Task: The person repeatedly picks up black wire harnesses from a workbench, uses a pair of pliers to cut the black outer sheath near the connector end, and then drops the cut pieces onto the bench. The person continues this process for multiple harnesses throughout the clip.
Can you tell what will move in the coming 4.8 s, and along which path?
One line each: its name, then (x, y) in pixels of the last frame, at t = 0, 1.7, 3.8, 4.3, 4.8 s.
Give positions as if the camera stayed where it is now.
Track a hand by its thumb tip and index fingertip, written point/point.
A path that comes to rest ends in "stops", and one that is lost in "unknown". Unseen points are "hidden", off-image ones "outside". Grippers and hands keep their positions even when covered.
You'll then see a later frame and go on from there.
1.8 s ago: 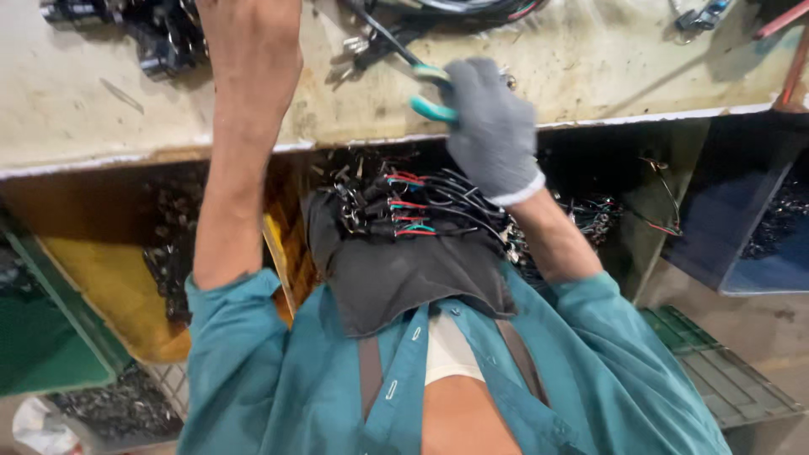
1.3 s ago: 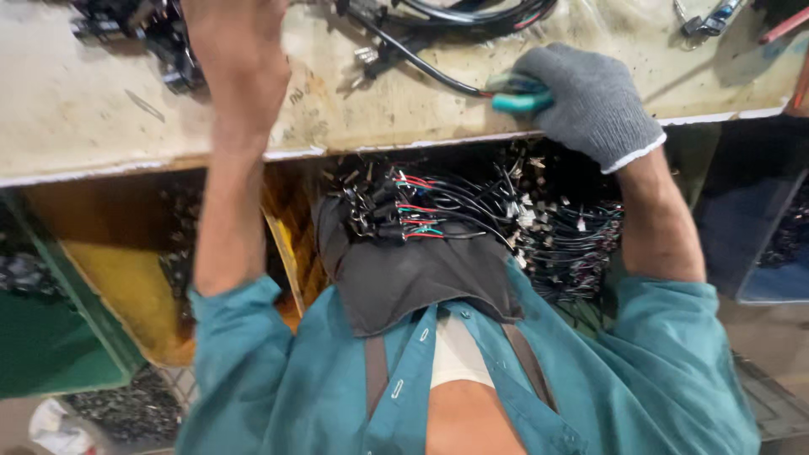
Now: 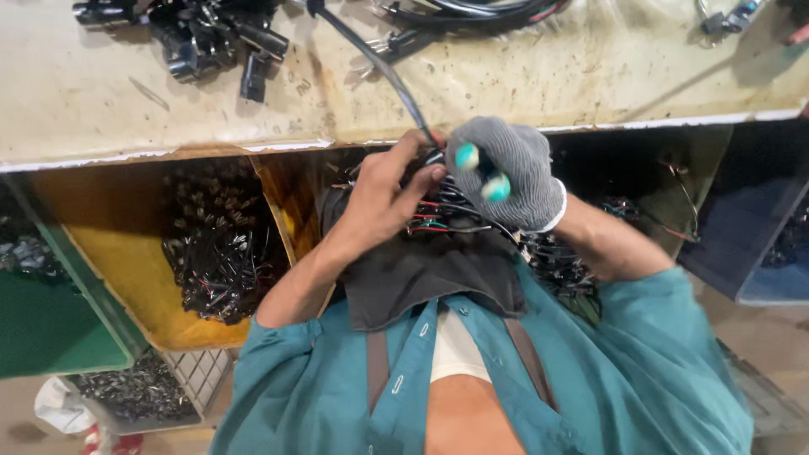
teal-handled pliers: (482, 172) (550, 104) (597, 81) (652, 172) hidden
black wire harness: hidden hidden (536, 20) (442, 73) (522, 143)
black lock cylinder: hidden hidden (378, 106) (431, 168) (420, 185)
right hand: (454, 156)/(457, 144) (552, 96)/(565, 81) (542, 93)/(551, 85) (489, 166)/(482, 153) unknown

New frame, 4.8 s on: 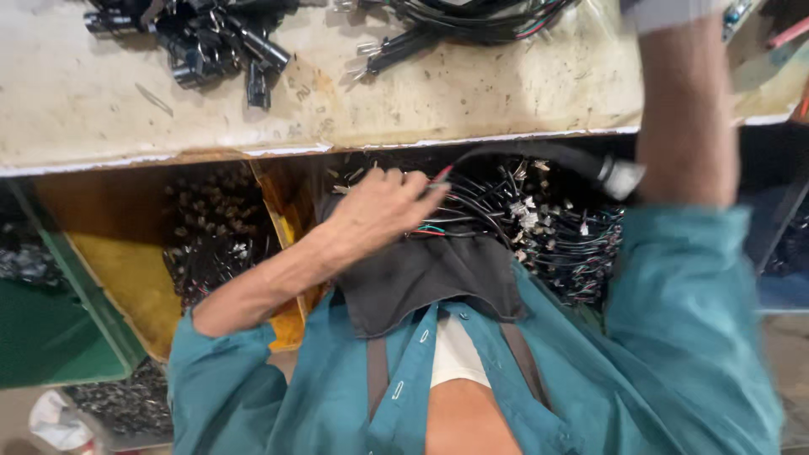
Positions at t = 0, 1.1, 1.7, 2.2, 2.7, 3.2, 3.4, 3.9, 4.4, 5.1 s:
teal-handled pliers: hidden (663, 89) (564, 113) (464, 163) (454, 144) (428, 224) (449, 224) (685, 89) (707, 8) (651, 78)
black wire harness: (525, 149) (491, 163) (491, 163) hidden hidden hidden hidden hidden hidden hidden
black wire harness: hidden (479, 41) (479, 41) (472, 55) (469, 60) (424, 97) (425, 92) (433, 83) (439, 62) (439, 62)
black lock cylinder: hidden (267, 76) (311, 154) (367, 154) (411, 155) (419, 167) (421, 178) (430, 157) (447, 159) (399, 106)
left hand: (411, 209)/(451, 182) (267, 95)/(250, 68) (348, 156)/(311, 126) (388, 144)/(393, 139) (424, 161)/(428, 138) (435, 169)/(444, 149) (442, 176)/(449, 148) (444, 162)/(449, 145) (476, 163)/(473, 107) (403, 95)/(413, 75)

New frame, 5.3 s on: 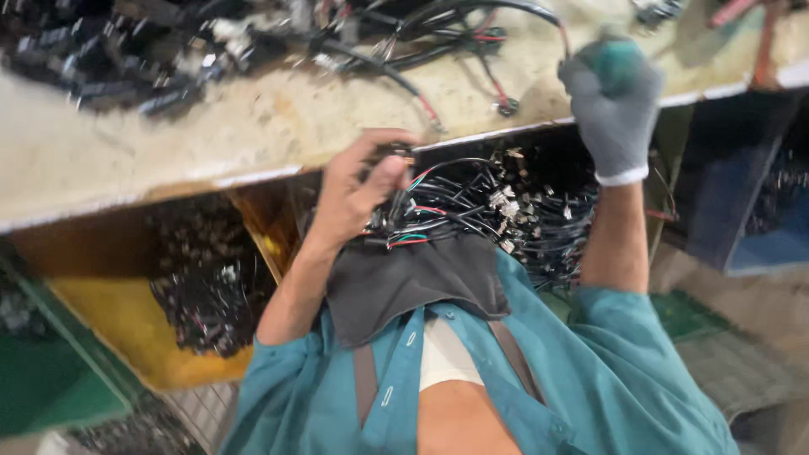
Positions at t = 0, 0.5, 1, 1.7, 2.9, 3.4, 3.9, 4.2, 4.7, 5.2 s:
teal-handled pliers: (614, 63) (477, 203) (591, 136) (437, 141) (611, 126) (557, 100) (503, 101) (491, 107) (438, 248) (423, 255)
black lock cylinder: (392, 158) (411, 177) (406, 200) hidden hidden hidden hidden hidden hidden hidden
black wire harness: (525, 8) (376, 116) (370, 127) hidden hidden hidden hidden hidden hidden hidden
black wire harness: hidden hidden hidden (473, 39) (364, 133) (458, 146) (454, 159) (454, 159) hidden hidden
black lock cylinder: hidden hidden hidden hidden (420, 192) (405, 199) (391, 206) (391, 206) hidden hidden
black wire harness: hidden hidden hidden hidden (468, 59) (468, 59) (484, 23) (487, 40) (440, 91) (358, 100)
black lock cylinder: hidden hidden hidden hidden hidden hidden hidden (186, 38) (405, 176) (397, 188)
left hand: (400, 157)/(411, 139) (430, 179)/(441, 160) (427, 203)/(427, 164) (264, 47)/(255, 9) (442, 197)/(445, 171) (436, 199)/(447, 155) (240, 39)/(237, 8) (189, 55)/outside (403, 179)/(423, 168) (385, 156)/(412, 169)
right hand: (568, 56)/(567, 65) (442, 192)/(442, 180) (515, 157)/(503, 175) (457, 124)/(455, 117) (500, 142)/(501, 154) (490, 101)/(500, 93) (505, 89)/(523, 82) (498, 106)/(526, 60) (427, 205)/(416, 202) (418, 213)/(412, 206)

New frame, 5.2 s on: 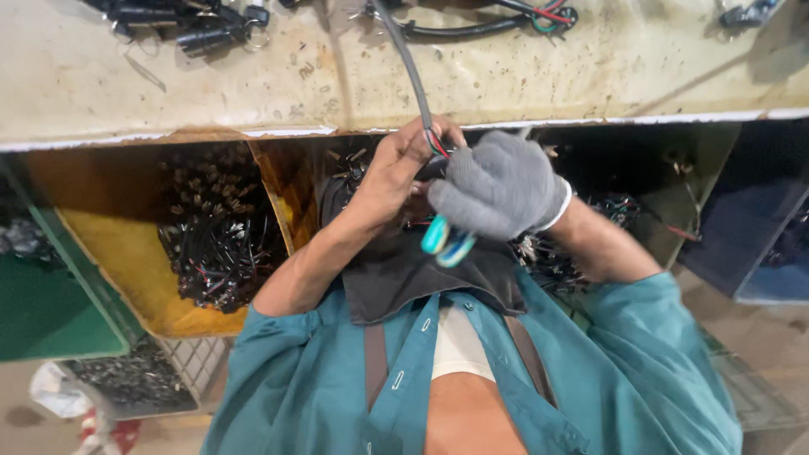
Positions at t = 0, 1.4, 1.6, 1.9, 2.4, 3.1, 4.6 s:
teal-handled pliers: (447, 238) (528, 61) (530, 74) (585, 47) (558, 151) (575, 122) (629, 159)
black wire harness: hidden (476, 5) (475, 12) (492, 12) (439, 56) (480, 44) (434, 71)
black lock cylinder: hidden hidden hidden (400, 103) (425, 149) (462, 123) (426, 169)
left hand: (426, 128)/(451, 146) (362, 66)/(328, 42) outside (390, 98)/(410, 76) (443, 159)/(451, 134) (463, 134)/(474, 109) (432, 172)/(442, 155)
right hand: (449, 194)/(444, 185) (544, 65)/(551, 24) (540, 86)/(547, 56) (528, 75)/(538, 59) (487, 154)/(497, 135) (575, 111)/(585, 99) (557, 155)/(542, 167)

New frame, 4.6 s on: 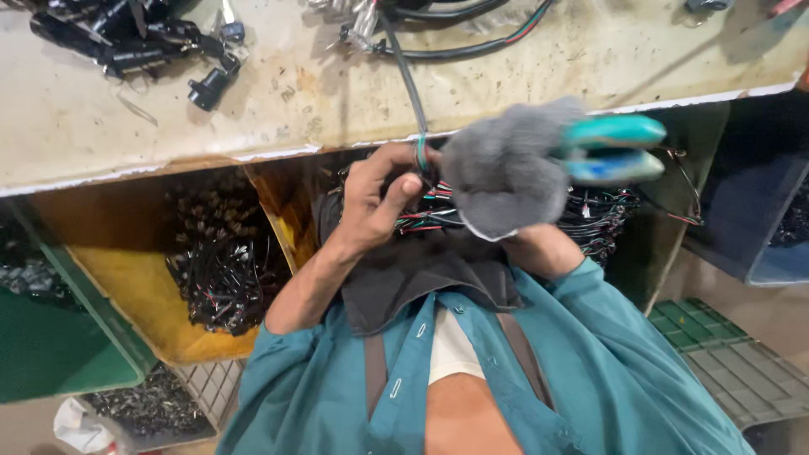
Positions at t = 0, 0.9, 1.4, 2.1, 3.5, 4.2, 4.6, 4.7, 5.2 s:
teal-handled pliers: (603, 149) (549, 70) (579, 70) (451, 208) outside outside (528, 92) (518, 81) (606, 77)
black wire harness: (468, 52) (468, 52) (462, 68) (341, 108) hidden hidden hidden hidden hidden
black lock cylinder: (212, 86) (203, 86) (377, 125) (411, 156) hidden hidden hidden hidden hidden
left hand: (416, 179)/(425, 162) (236, 103)/(197, 68) (401, 152)/(398, 97) (434, 162)/(443, 137) (197, 16)/outside (255, 60)/(239, 0) (274, 28)/outside (294, 17)/outside (338, 113)/(368, 65)
right hand: (532, 152)/(521, 165) (551, 62)/(543, 41) (567, 62)/(578, 53) (449, 176)/(444, 164) outside (543, 8)/outside (539, 98)/(538, 68) (526, 91)/(533, 44) (538, 104)/(543, 86)

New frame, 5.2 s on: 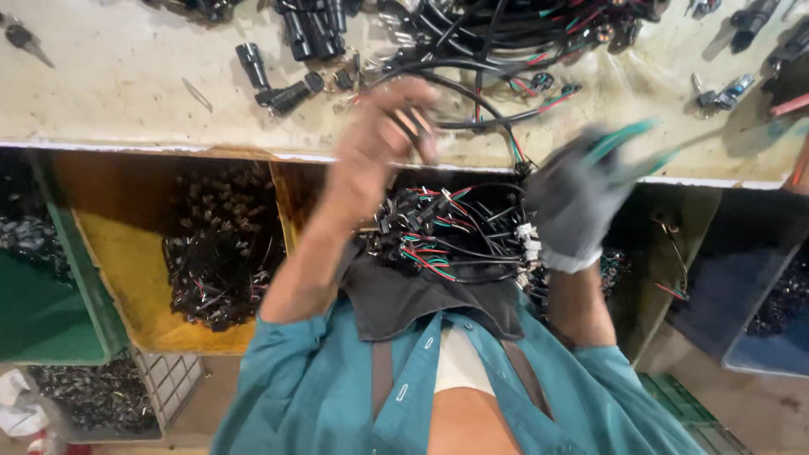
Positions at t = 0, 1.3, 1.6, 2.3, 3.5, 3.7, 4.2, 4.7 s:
teal-handled pliers: (626, 152) (542, 120) (533, 150) (697, 219) (589, 125) (616, 150) (656, 216) (539, 103)
black wire harness: hidden (476, 65) (486, 78) (436, 115) hidden hidden hidden hidden
black wire harness: hidden hidden hidden hidden (479, 72) (475, 80) (463, 102) (510, 206)
black lock cylinder: hidden hidden hidden hidden (332, 63) (357, 107) (453, 204) hidden
left hand: (393, 137)/(423, 101) (373, 92)/(353, 50) unknown
right hand: (562, 163)/(568, 148) (542, 109)/(552, 103) (552, 151)/(556, 118) (518, 206)/(528, 178) (558, 137)/(568, 120) (550, 163)/(561, 146) (513, 207)/(520, 195) (491, 105)/(500, 86)

